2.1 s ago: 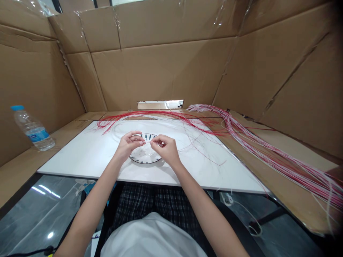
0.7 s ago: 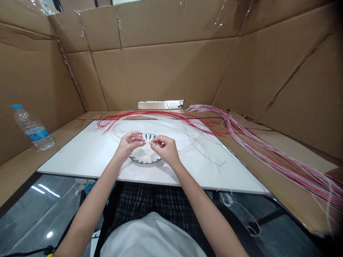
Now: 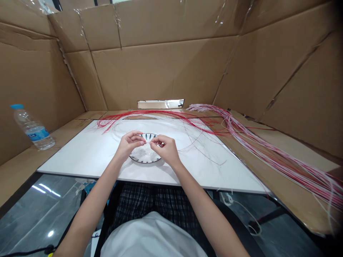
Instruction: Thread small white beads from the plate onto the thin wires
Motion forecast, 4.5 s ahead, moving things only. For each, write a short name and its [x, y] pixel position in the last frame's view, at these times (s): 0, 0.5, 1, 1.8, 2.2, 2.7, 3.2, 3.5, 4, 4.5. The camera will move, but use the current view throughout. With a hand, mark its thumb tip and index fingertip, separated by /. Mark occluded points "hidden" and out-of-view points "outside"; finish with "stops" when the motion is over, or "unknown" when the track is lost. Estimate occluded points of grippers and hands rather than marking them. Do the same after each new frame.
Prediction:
left hand: [145, 144]/[143, 134] [145, 145]/[143, 134] [144, 144]/[144, 135] [143, 152]/[149, 150] [143, 141]/[140, 131] [143, 143]/[140, 131] [143, 143]/[140, 132] [143, 143]/[140, 132] [123, 138]/[120, 128] [92, 145]/[95, 139]

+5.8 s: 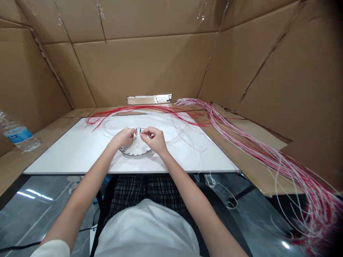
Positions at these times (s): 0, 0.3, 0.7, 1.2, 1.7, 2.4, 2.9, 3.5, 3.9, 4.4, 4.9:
left hand: [132, 138]/[137, 138] [132, 138]/[137, 137] [131, 139]/[137, 136] [132, 133]/[131, 125] [133, 135]/[131, 128] [132, 137]/[131, 129] [133, 137]/[131, 130] [135, 137]/[132, 131] stops

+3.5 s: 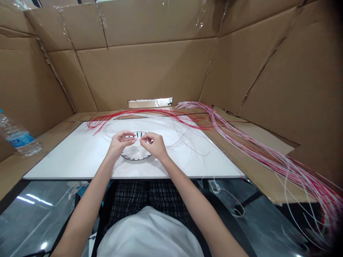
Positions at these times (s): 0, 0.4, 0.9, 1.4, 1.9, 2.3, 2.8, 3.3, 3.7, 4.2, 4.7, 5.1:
left hand: [136, 141]/[133, 135] [137, 141]/[133, 136] [137, 141]/[133, 136] [137, 142]/[133, 137] [137, 142]/[134, 137] [136, 141]/[131, 130] [135, 141]/[127, 127] [134, 140]/[127, 128] [133, 140]/[128, 129] [134, 140]/[131, 136] [133, 140]/[133, 133] [134, 140]/[131, 132]

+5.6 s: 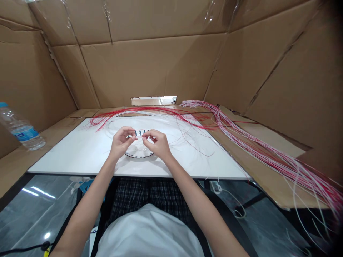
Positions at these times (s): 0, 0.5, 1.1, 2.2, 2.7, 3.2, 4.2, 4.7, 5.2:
left hand: [137, 137]/[134, 131] [136, 137]/[133, 131] [137, 137]/[133, 131] [137, 138]/[133, 131] [130, 148]/[135, 148] [131, 148]/[137, 148] [132, 140]/[128, 132] [132, 141]/[129, 134] [132, 142]/[129, 135]

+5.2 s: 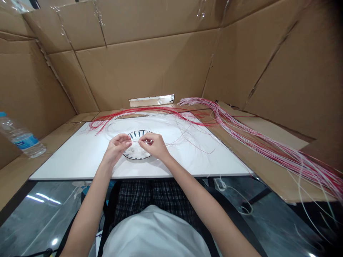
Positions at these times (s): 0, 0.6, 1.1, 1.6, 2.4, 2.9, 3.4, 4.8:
left hand: [131, 143]/[128, 137] [131, 144]/[128, 138] [131, 144]/[129, 138] [134, 146]/[131, 139] [135, 150]/[139, 145] [135, 150]/[139, 144] [134, 145]/[130, 137] [131, 144]/[128, 136]

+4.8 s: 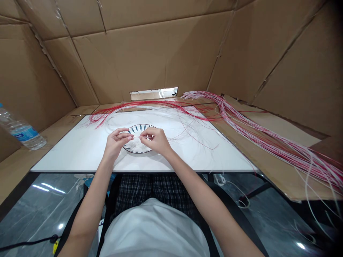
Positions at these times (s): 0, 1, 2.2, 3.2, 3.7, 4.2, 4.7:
left hand: [132, 138]/[129, 130] [133, 138]/[130, 131] [135, 146]/[139, 139] [132, 138]/[130, 131] stops

